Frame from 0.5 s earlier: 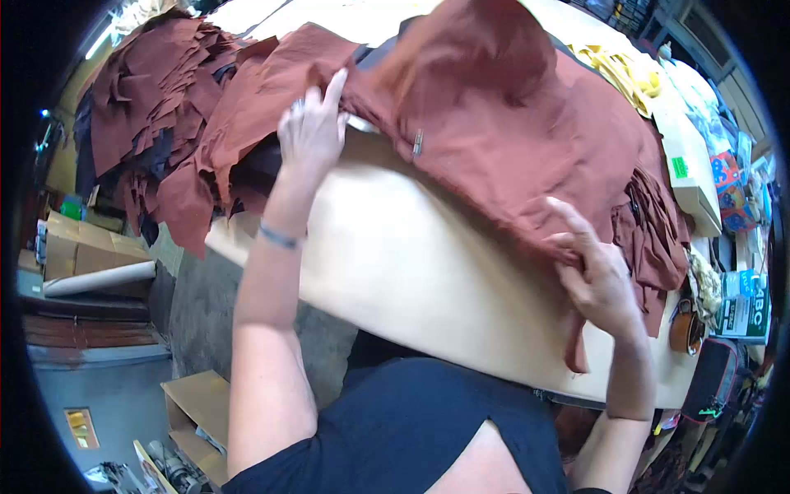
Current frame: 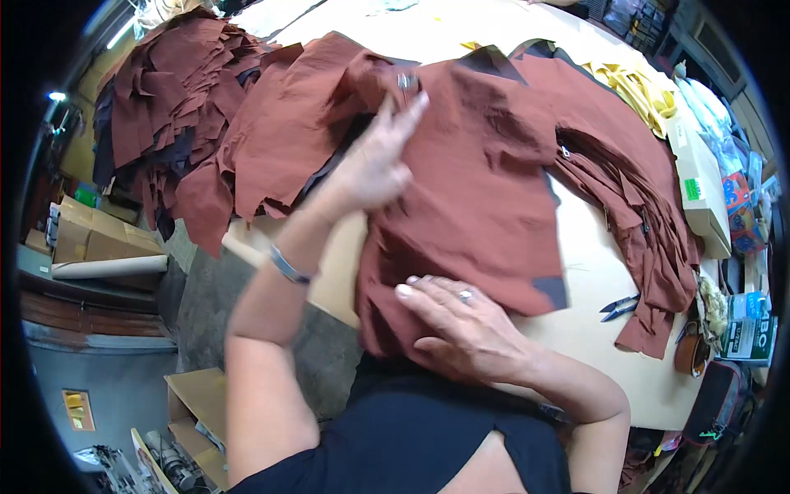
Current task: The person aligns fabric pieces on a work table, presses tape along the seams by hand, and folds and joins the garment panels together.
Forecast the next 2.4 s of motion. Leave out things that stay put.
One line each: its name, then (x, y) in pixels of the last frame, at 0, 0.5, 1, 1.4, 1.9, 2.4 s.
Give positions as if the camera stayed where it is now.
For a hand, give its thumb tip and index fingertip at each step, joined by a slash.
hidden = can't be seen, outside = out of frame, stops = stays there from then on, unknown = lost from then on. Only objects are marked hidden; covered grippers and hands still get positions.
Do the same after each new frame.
rust-red fabric panel bundle with dark lining and metal clip: (463, 198) (304, 125) (301, 124) (361, 108) stops
rust-red fabric panel bundle with dark lining and metal clip: (599, 126) (599, 126) (599, 126) (618, 120) (663, 154) (629, 184)
left hand: (392, 156)/(414, 92) (285, 107)/(274, 89) (294, 104)/(286, 91) (532, 121)/(534, 108) (509, 33)/(504, 32) (385, 82)/(379, 82)
right hand: (428, 338)/(404, 284) (459, 291)/(441, 256) outside/(429, 478) outside/(468, 493) (587, 356)/(601, 316) (646, 226)/(659, 189)

